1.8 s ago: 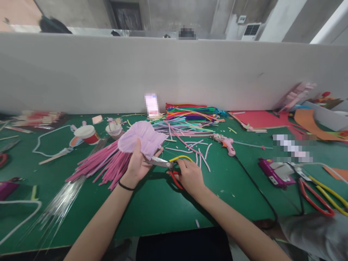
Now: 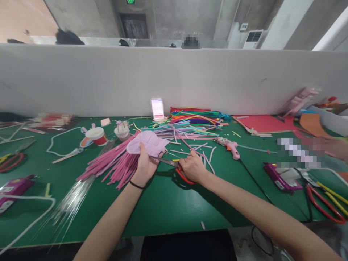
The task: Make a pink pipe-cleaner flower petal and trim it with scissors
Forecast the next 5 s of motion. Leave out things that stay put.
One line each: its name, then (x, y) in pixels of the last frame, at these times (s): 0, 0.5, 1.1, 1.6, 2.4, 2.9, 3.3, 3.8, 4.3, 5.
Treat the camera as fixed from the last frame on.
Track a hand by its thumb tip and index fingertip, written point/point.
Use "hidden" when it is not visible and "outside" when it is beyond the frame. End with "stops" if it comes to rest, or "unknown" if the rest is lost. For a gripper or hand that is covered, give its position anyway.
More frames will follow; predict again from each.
light pink pipe-cleaner petal on wire frame: (147, 144) (141, 138) (155, 143) (158, 144) (164, 144) stops
scissors with red and yellow handles: (178, 165) (191, 184) (194, 143) stops
left hand: (141, 142)/(153, 137) (136, 139)/(144, 133) (150, 143)/(154, 140) (152, 144)/(155, 139) (175, 159)/(172, 150) (177, 158)/(172, 146) (177, 157)/(173, 147) (177, 156)/(173, 150) stops
right hand: (179, 164)/(183, 166) (188, 186)/(198, 183) (180, 148)/(182, 148) (183, 148)/(182, 153) (177, 156)/(179, 159) (177, 157)/(179, 160) (177, 155)/(179, 159) (188, 146)/(185, 151) (187, 147)/(185, 153) (189, 145)/(185, 154)

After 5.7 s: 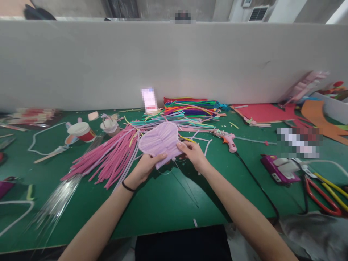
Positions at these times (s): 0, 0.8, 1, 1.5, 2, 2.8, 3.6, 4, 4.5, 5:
light pink pipe-cleaner petal on wire frame: (161, 141) (158, 138) (158, 139) (172, 131) (170, 130) (168, 134) (160, 138) (155, 136) (154, 140) (154, 140)
left hand: (168, 155)/(167, 144) (164, 152)/(162, 142) (164, 152)/(162, 143) (160, 149)/(161, 154) (161, 150)/(160, 155) (160, 147)/(158, 154) (170, 156)/(168, 146) (165, 151)/(164, 146) (163, 152)/(162, 147) (164, 151)/(161, 142)
right hand: (178, 143)/(176, 150) (178, 146)/(179, 147) (177, 146)/(179, 147) (187, 138)/(190, 139) (186, 139)/(188, 139) (177, 146)/(177, 143) (169, 153)/(168, 151) (168, 152)/(168, 153) (165, 156)/(165, 159) (164, 155)/(164, 161)

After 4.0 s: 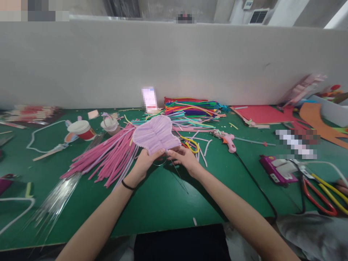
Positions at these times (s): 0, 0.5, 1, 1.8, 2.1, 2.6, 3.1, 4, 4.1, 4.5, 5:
light pink pipe-cleaner petal on wire frame: (156, 135) (154, 139) (154, 139) (151, 136) (149, 132) (152, 133) (151, 131) (154, 128) (153, 128) (152, 128) (163, 116)
right hand: (169, 151)/(168, 152) (166, 155)/(165, 158) (165, 154)/(164, 160) (166, 154)/(165, 156) (163, 154)/(162, 158) (165, 154)/(161, 160) (164, 153)/(160, 157) (165, 154)/(159, 159) (166, 154)/(159, 159) (166, 153)/(160, 158) (169, 149)/(163, 151)

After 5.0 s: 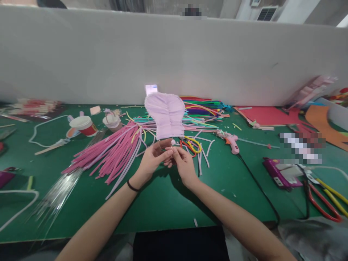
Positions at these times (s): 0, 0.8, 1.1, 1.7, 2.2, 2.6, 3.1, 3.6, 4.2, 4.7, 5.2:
light pink pipe-cleaner petal on wire frame: (167, 115) (166, 119) (160, 123) (184, 126) (183, 129) (181, 130) (188, 129) (188, 132) (187, 131) (187, 131) (174, 133)
left hand: (173, 152)/(172, 142) (161, 143)/(162, 142) (163, 144)/(162, 146) (176, 155)/(174, 156) (176, 154)/(173, 158) (174, 156)/(171, 161) (173, 153)/(176, 148) (170, 150)/(172, 152) (166, 147)/(168, 141) (162, 144)/(166, 142) (163, 143)/(160, 143)
right hand: (172, 149)/(165, 150) (175, 145)/(172, 147) (177, 144)/(173, 147) (181, 141)/(180, 138) (174, 149)/(176, 138) (172, 151)/(174, 141) (180, 143)/(181, 140) (176, 146)/(178, 143) (176, 147)/(177, 143) (175, 149)/(176, 138) (173, 160)/(171, 149)

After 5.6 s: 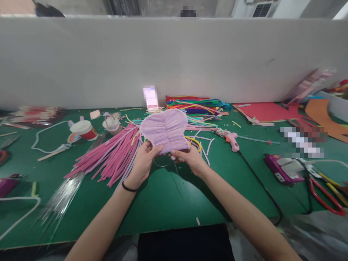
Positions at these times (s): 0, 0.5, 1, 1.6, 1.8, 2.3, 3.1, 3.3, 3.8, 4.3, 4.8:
light pink pipe-cleaner petal on wire frame: (166, 131) (155, 131) (151, 131) (155, 132) (156, 132) (156, 132) (162, 119) (161, 119) (157, 117) (157, 117) (148, 117)
left hand: (164, 146)/(161, 139) (159, 146)/(156, 135) (165, 147)/(163, 141) (169, 151)/(166, 143) (169, 151)/(166, 144) (170, 151)/(166, 142) (168, 145)/(167, 138) (166, 144)/(164, 141) (165, 143)/(163, 143) (164, 142)/(163, 142) (160, 141)/(157, 140)
right hand: (171, 153)/(171, 151) (175, 153)/(172, 148) (175, 149)/(171, 152) (168, 154)/(170, 158) (168, 155)/(171, 159) (168, 155)/(172, 160) (166, 154)/(166, 152) (163, 157)/(163, 155) (160, 158)/(158, 164) (160, 158)/(156, 164) (164, 154)/(161, 153)

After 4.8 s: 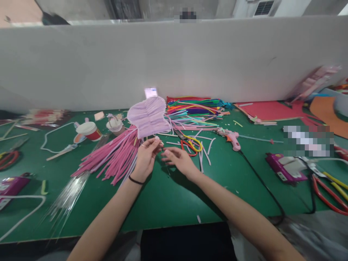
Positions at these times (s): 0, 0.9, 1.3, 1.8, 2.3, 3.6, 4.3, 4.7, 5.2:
light pink pipe-cleaner petal on wire frame: (149, 117) (165, 118) (167, 116) (164, 119) (171, 128) (172, 125) (184, 133) (185, 132) (187, 130)
left hand: (161, 140)/(159, 140) (169, 144)/(166, 144) (167, 144)/(165, 143) (168, 146)/(166, 145) (171, 147)/(170, 152) (168, 145)/(168, 147) (172, 165)/(172, 146) (171, 162)/(171, 146) (172, 157)/(167, 138)
right hand: (165, 153)/(163, 153) (182, 138)/(176, 142) (182, 138)/(177, 146) (176, 147)/(177, 140) (172, 157)/(175, 137) (185, 140)/(186, 132) (181, 145)/(178, 140) (180, 145)/(179, 140) (181, 142)/(180, 137)

